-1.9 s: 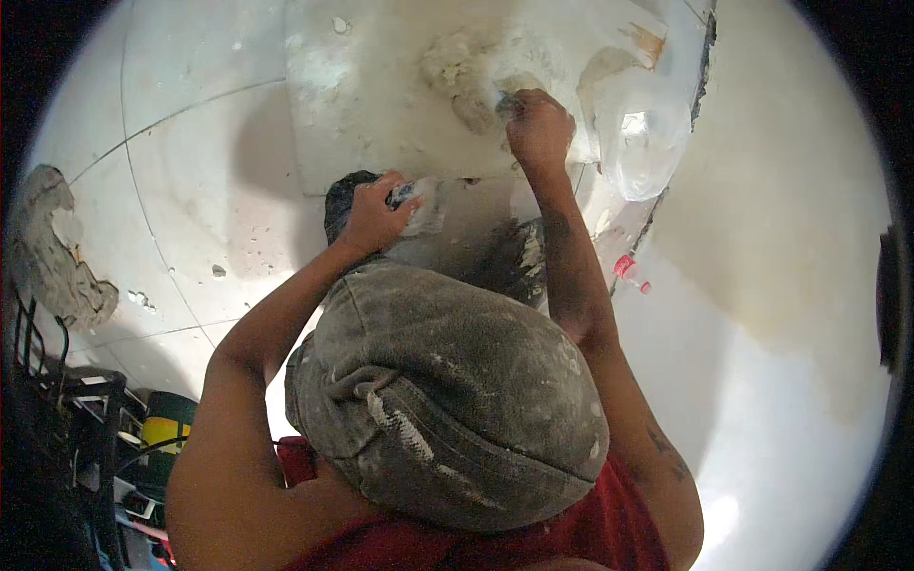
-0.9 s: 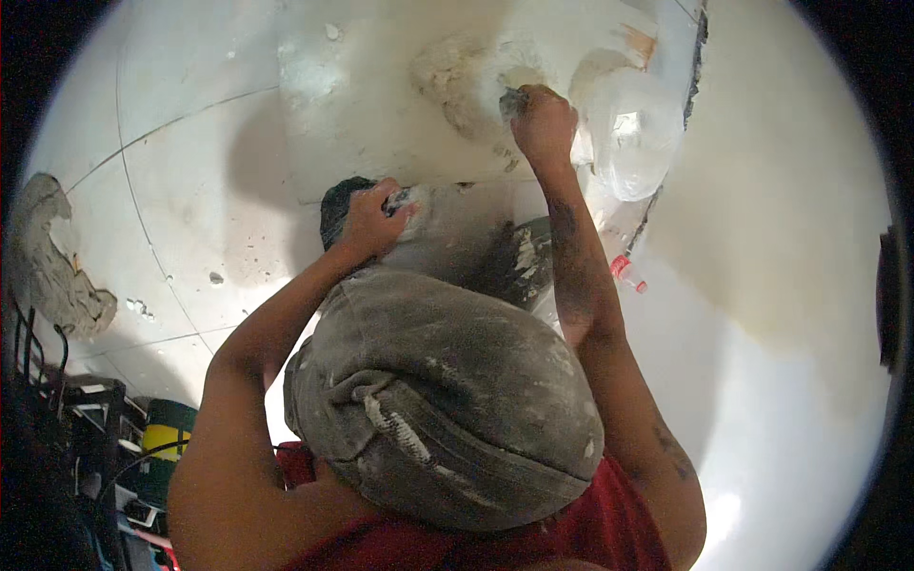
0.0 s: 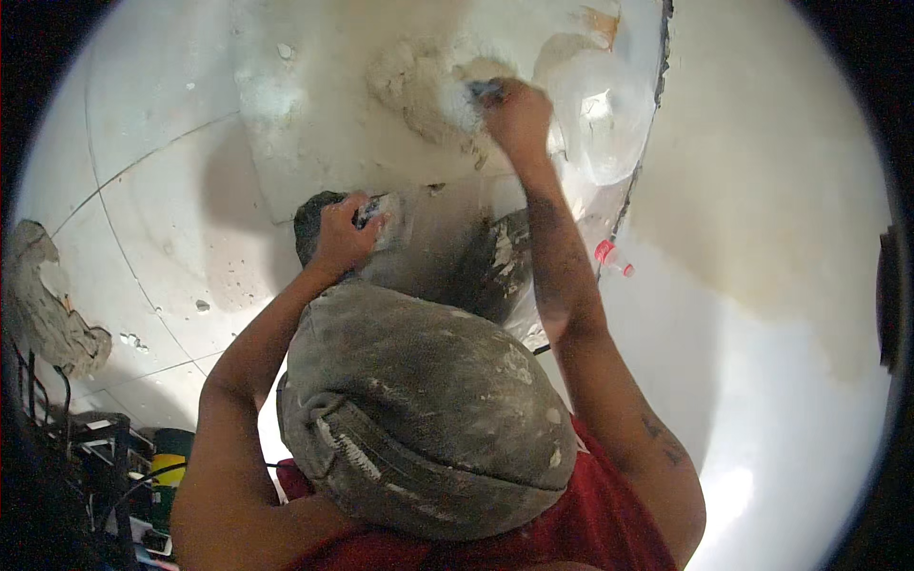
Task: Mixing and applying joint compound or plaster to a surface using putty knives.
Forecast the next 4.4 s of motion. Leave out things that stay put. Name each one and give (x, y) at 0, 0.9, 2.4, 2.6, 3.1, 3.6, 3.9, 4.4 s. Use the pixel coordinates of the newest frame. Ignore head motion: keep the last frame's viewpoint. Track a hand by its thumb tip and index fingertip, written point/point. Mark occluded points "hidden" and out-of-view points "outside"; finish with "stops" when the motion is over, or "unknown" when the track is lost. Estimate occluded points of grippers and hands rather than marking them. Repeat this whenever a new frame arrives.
dark blue putty knife: (481, 93) (499, 145) (515, 118) (502, 118) (508, 119) (552, 138) (481, 132) (536, 123)
pale plaster-coated putty knife: (383, 218) (400, 187) (482, 99) (476, 83) (474, 102) (472, 120) (470, 160) (446, 131)
left hand: (385, 219)/(370, 205) (410, 183)/(387, 160) (469, 103)/(459, 104) (466, 87)/(458, 81) (489, 90)/(470, 81) (447, 126)/(453, 113) (451, 165)/(456, 158) (418, 132)/(422, 128)
right hand: (484, 95)/(497, 85) (519, 139)/(512, 142) (487, 162)/(495, 143) (487, 167)/(491, 146) (484, 168)/(482, 145) (565, 165)/(575, 149) (506, 153)/(494, 127) (542, 143)/(546, 125)

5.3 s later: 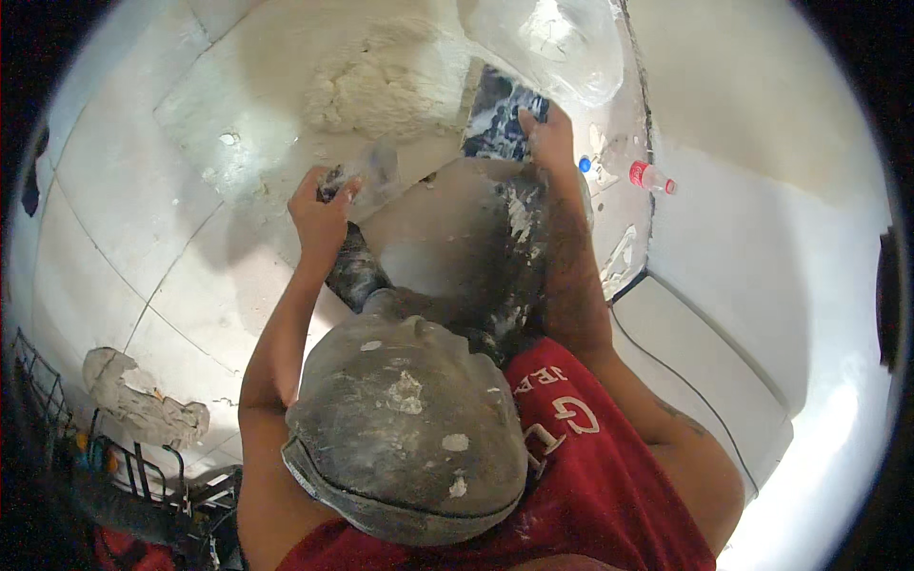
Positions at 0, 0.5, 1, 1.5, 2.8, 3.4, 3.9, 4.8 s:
dark blue putty knife: (500, 117) (502, 136) (490, 137) (488, 125) (382, 92) (459, 88) (436, 78) (453, 61)
pale plaster-coated putty knife: (363, 176) (386, 231) (386, 233) (391, 229) (384, 223) (371, 164) (405, 86) (402, 90)
left hand: (356, 180)/(344, 184) (384, 233)/(366, 226) (386, 234)/(369, 228) (386, 232)/(371, 227) (389, 223)/(374, 219) (372, 167)/(349, 159) (404, 102)/(378, 89) (386, 102)/(372, 100)
right hand: (515, 111)/(518, 110) (510, 137)/(531, 139) (506, 137)/(526, 141) (501, 122)/(532, 115) (420, 115)/(400, 101) (472, 78)/(489, 66) (437, 85)/(461, 72) (458, 67)/(485, 64)

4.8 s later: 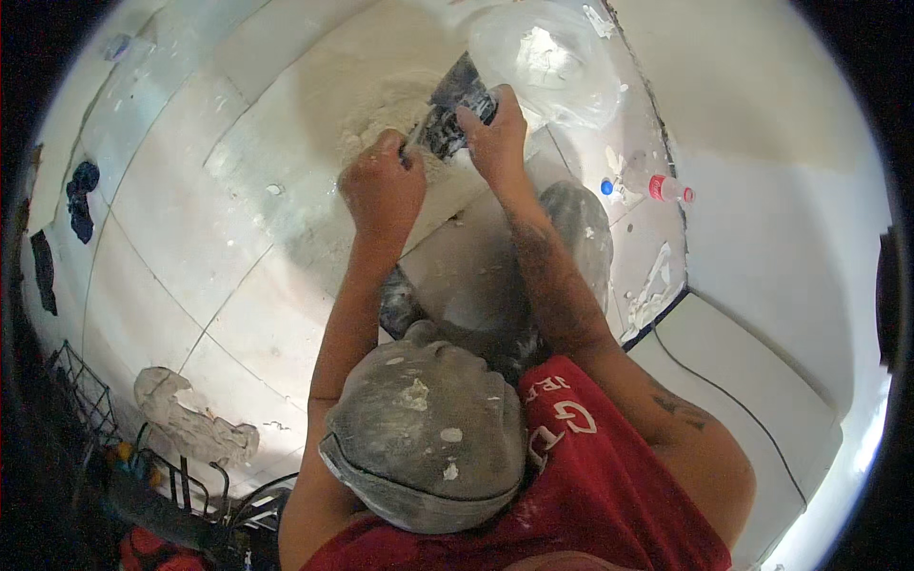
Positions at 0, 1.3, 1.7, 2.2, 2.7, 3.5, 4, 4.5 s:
dark blue putty knife: (456, 107) (441, 212) (425, 184) (409, 130) (428, 109) (408, 145) (427, 129) (422, 142)
pale plaster-coated putty knife: (414, 140) (320, 206) (371, 268) (401, 267) (406, 268) (412, 260) stops
left hand: (402, 152)/(390, 152) (315, 212)/(311, 226) (349, 271)/(351, 281) (386, 269)/(381, 281) (393, 268)/(386, 278) (399, 266)/(388, 272) stops
right hand: (460, 112)/(484, 105) (438, 243)/(420, 234) (406, 216)/(399, 207) (421, 135)/(415, 120) (439, 104)/(435, 87) (430, 151)/(418, 140) (449, 140)/(437, 133) (434, 138)/(435, 128)

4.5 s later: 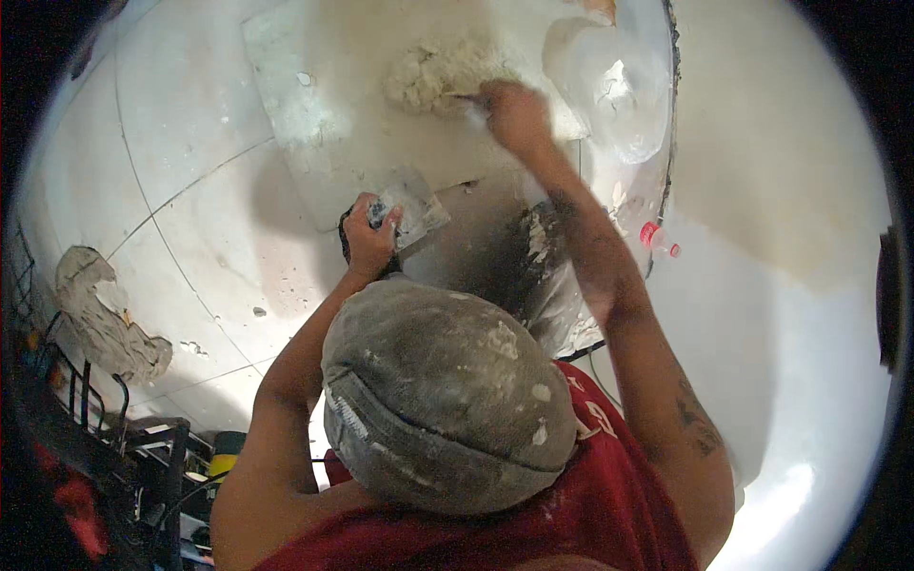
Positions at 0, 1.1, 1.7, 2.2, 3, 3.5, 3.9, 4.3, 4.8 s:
dark blue putty knife: (473, 100) (481, 88) (501, 76) (493, 80) (423, 150) (408, 163) (395, 182) (403, 149) (450, 72)
pale plaster-coated putty knife: (407, 208) (408, 212) (410, 211) (411, 208) (401, 217) (314, 237) (268, 229) (280, 218) (351, 221)
left hand: (395, 209)/(381, 211) (399, 211)/(383, 210) (400, 211)/(385, 211) (401, 214)/(385, 211) (388, 216)/(376, 217) (295, 238)/(295, 246) (255, 238)/(253, 245) (262, 224)/(259, 233) (325, 219)/(323, 226)
right hand: (487, 102)/(491, 93) (491, 90)/(495, 82) (495, 90)/(501, 79) (495, 87)/(505, 77) (441, 156)/(431, 142) (376, 195)/(374, 184) (363, 214)/(357, 202) (370, 164)/(363, 147) (454, 87)/(456, 60)

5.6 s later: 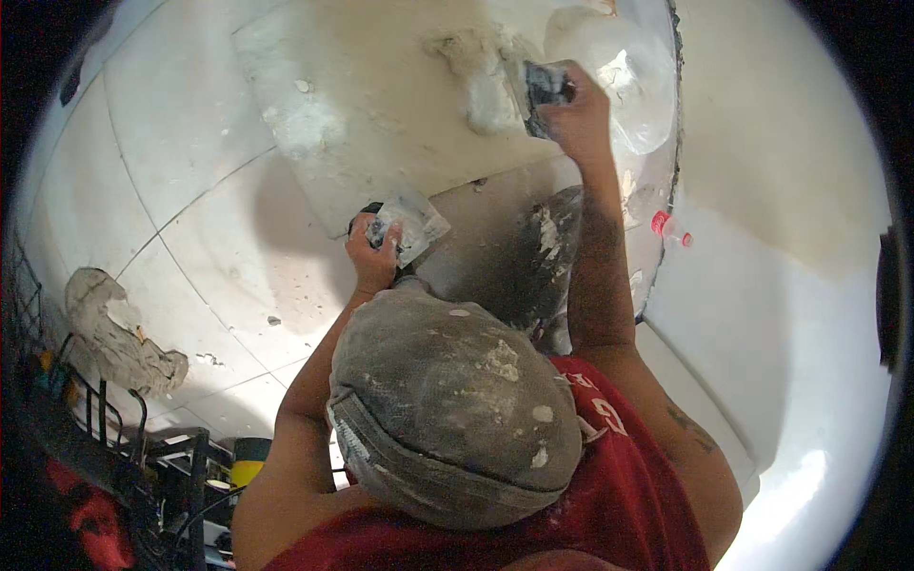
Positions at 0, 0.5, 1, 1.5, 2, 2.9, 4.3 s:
dark blue putty knife: (540, 96) (472, 109) (488, 58) (479, 67) (473, 65) (489, 46) (469, 60)
right hand: (544, 104)/(544, 80) (489, 108)/(477, 94) (503, 84)/(493, 68) (496, 82)/(481, 67) (498, 65)/(480, 46) (494, 59)/(481, 46) (500, 63)/(489, 49)

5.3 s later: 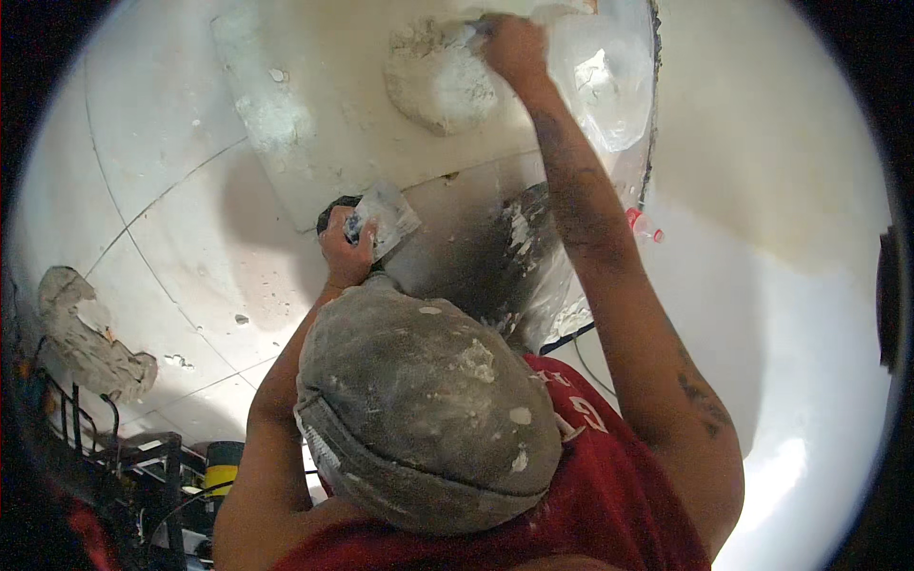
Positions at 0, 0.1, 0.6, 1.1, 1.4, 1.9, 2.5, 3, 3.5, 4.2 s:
dark blue putty knife: (478, 27) (476, 54) (467, 64) (471, 86) (472, 91) (474, 100) (476, 83) (487, 92) (488, 81) (490, 90)
pale plaster-coated putty knife: (381, 220) (390, 215) (383, 207) (405, 91) (406, 104) (430, 75) (431, 52) (473, 59) (460, 44) (454, 41)
left hand: (374, 219)/(360, 213) (378, 214)/(365, 207) (374, 200)/(364, 198) (395, 95)/(384, 75) (406, 116)/(394, 95) (431, 70)/(419, 56) (434, 48)/(422, 26) (481, 49)/(463, 24) (457, 43)/(444, 37) (450, 45)/(435, 30)
right hand: (479, 42)/(476, 29) (483, 45)/(481, 33) (480, 70)/(477, 56) (463, 100)/(466, 93) (453, 65)/(454, 60) (480, 96)/(489, 92) (493, 97)/(501, 86) (508, 97)/(505, 88) (514, 111)/(510, 107) (528, 108)/(529, 104)

